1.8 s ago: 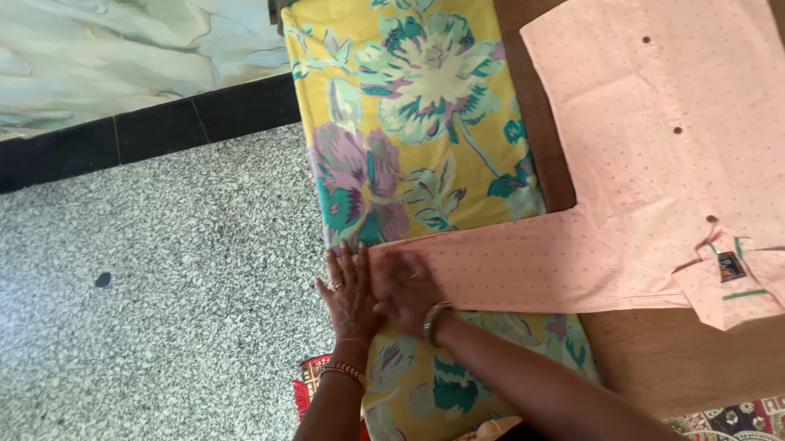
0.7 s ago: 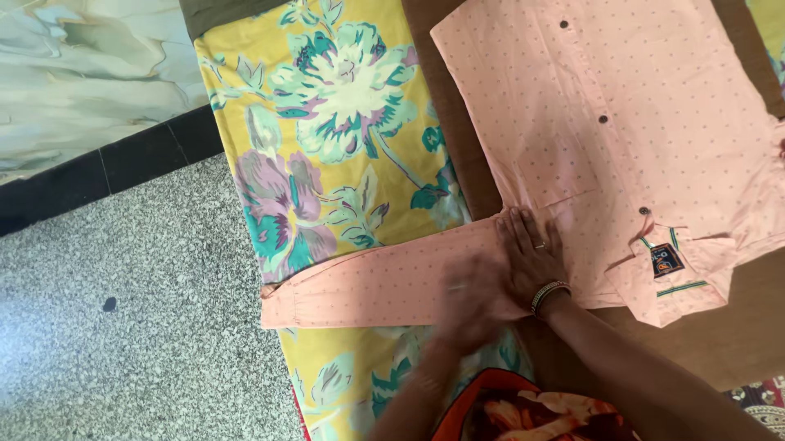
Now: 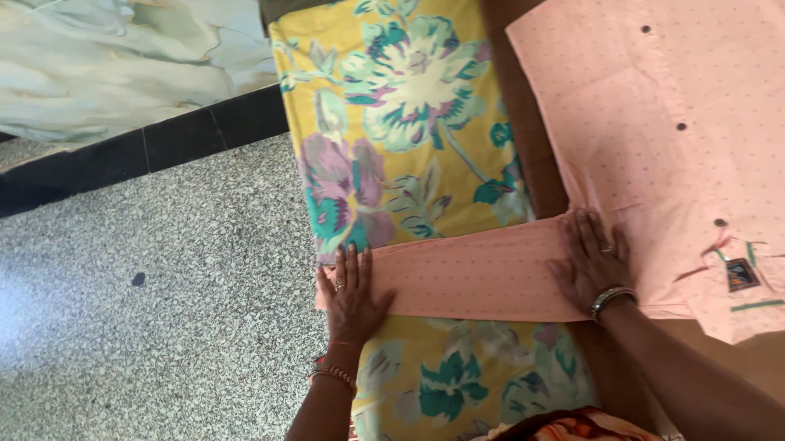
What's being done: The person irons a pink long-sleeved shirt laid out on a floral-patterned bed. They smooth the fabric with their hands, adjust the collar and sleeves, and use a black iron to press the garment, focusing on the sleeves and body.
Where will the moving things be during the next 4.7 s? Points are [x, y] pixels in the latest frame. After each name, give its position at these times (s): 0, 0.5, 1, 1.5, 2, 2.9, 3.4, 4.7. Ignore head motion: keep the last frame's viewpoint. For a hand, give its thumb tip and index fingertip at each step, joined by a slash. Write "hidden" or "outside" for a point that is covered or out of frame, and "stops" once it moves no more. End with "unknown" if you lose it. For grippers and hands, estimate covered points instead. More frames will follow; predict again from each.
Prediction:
left hand: [397, 288]/[366, 249] [384, 291]/[361, 247] [382, 291]/[351, 249] [463, 290]/[440, 248] [490, 293]/[464, 246] [388, 276]/[342, 245] [389, 276]/[346, 245] [365, 285]/[340, 254]
right hand: [554, 264]/[569, 218] [380, 294]/[382, 249] [523, 278]/[543, 226] [545, 264]/[567, 216] [548, 261]/[566, 210] [417, 296]/[419, 249] [525, 259]/[555, 212] [425, 285]/[438, 240]

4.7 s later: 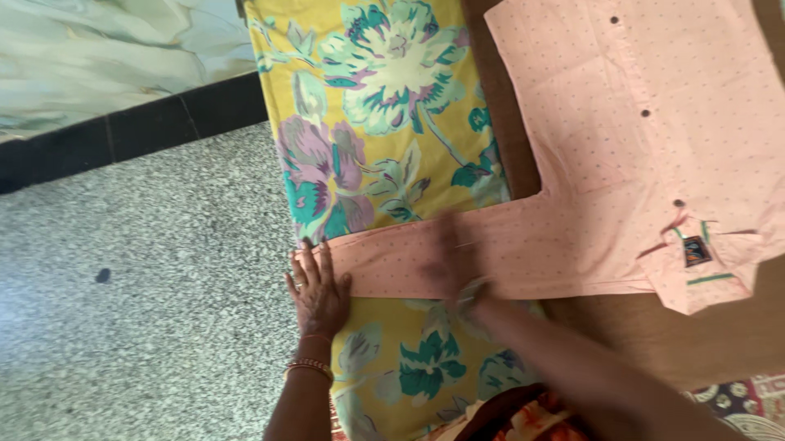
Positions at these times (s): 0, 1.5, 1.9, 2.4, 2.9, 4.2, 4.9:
left hand: [348, 275]/[322, 245] [477, 330]/[465, 281] [381, 314]/[340, 276] [381, 306]/[335, 271] [383, 308]/[336, 274] [378, 262]/[331, 236] [375, 261]/[328, 234]
right hand: [408, 272]/[418, 228] [544, 264]/[564, 220] [544, 258]/[566, 217] [414, 332]/[405, 282] [542, 298]/[563, 250] [399, 297]/[394, 250] [497, 243]/[527, 195]

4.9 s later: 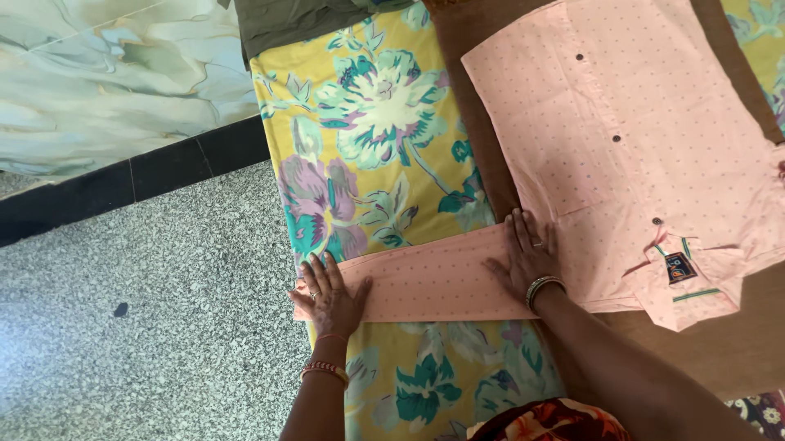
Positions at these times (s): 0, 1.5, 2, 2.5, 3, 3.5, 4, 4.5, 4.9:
left hand: [369, 280]/[324, 255] [363, 297]/[320, 269] [361, 293]/[318, 267] [487, 296]/[468, 251] [400, 293]/[362, 258] [369, 293]/[327, 267] [367, 291]/[326, 265] [394, 283]/[361, 253] [474, 281]/[450, 243]
right hand: [485, 260]/[511, 213] [367, 323]/[359, 281] [477, 272]/[493, 226] [493, 258]/[516, 214] [498, 259]/[521, 215] [396, 299]/[399, 256] [441, 281]/[454, 234] [489, 249]/[517, 206] [492, 252]/[518, 209]

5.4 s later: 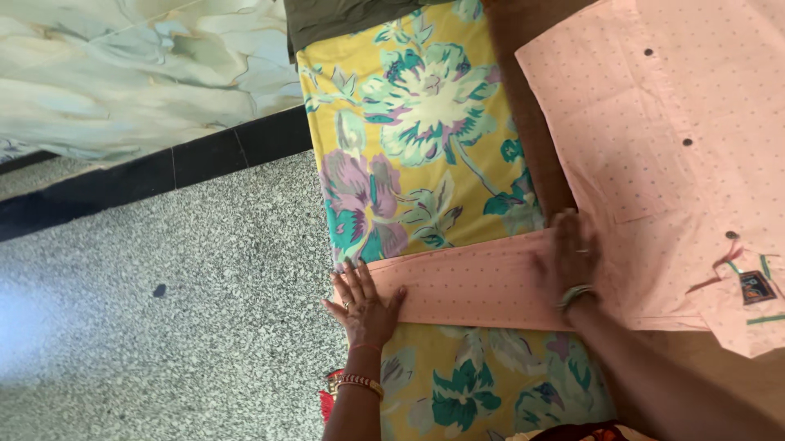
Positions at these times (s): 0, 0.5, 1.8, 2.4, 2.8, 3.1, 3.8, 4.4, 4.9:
left hand: [404, 289]/[357, 261] [407, 289]/[361, 260] [486, 294]/[459, 253] [417, 297]/[379, 267] [417, 296]/[379, 265] [417, 294]/[380, 264] [503, 299]/[476, 255] [419, 294]/[368, 265] [418, 292]/[366, 264]
right hand: [529, 255]/[560, 216] [435, 306]/[434, 260] [548, 260]/[577, 215] [422, 321]/[422, 277] [496, 286]/[510, 242] [554, 263]/[590, 219] [554, 263]/[590, 218] [461, 292]/[473, 249] [500, 286]/[515, 239]

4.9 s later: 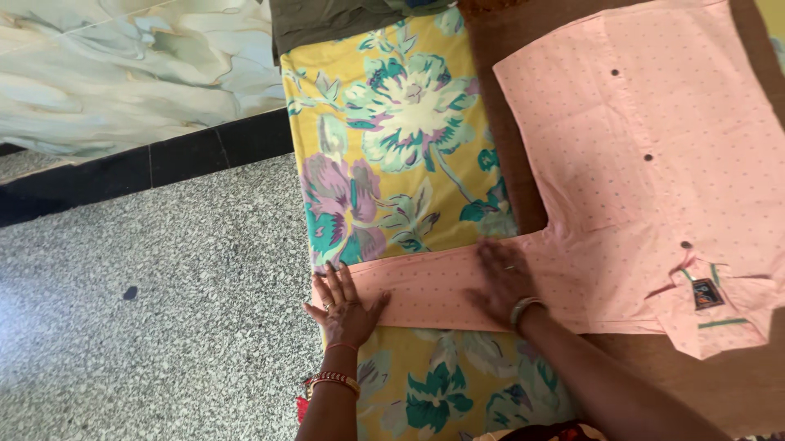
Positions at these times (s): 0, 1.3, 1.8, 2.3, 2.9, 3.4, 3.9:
pink long-sleeved shirt: [644, 197] [644, 197] [644, 197] [644, 197] [644, 197] [674, 183] [640, 189]
left hand: [388, 294]/[339, 264] [391, 295]/[347, 270] [397, 318]/[354, 282] [408, 321]/[366, 291] [587, 365]/[546, 311] [606, 348]/[563, 300] [575, 283]/[535, 241]
right hand: [467, 290]/[483, 245] [517, 268]/[549, 230] [466, 337]/[476, 291] [567, 341]/[596, 302] [621, 353]/[615, 302] [631, 352]/[623, 303] [603, 307]/[598, 262]

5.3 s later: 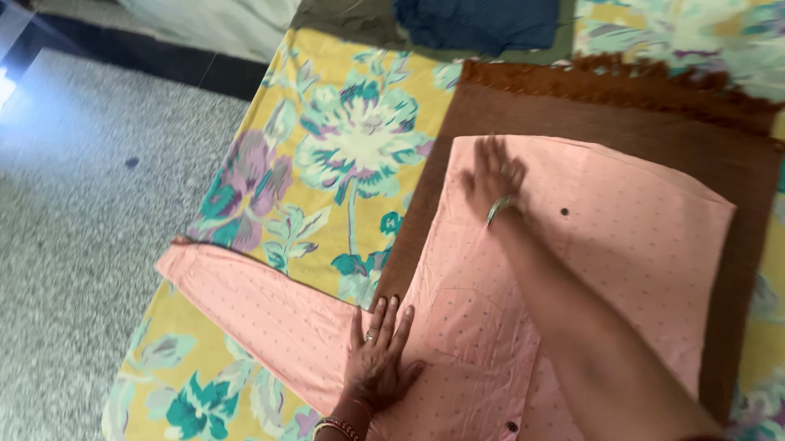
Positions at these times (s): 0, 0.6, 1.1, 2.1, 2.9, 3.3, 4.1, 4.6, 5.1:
pink long-sleeved shirt: [534, 337] [542, 325] [522, 320] stops
left hand: [425, 363]/[406, 306] [427, 359]/[409, 302] [420, 356]/[401, 299] [417, 354]/[398, 299] [417, 354]/[400, 300] [417, 352]/[399, 299] [414, 347]/[396, 295] [412, 342]/[396, 290] [407, 345]/[386, 286]
right hand: [464, 173]/[481, 140] [478, 131]/[484, 131] [420, 304]/[410, 261] [425, 276]/[406, 230] [482, 220]/[477, 181] [540, 181]/[555, 140] [609, 225]/[637, 191] [563, 322]/[592, 288] [511, 412]/[548, 384]

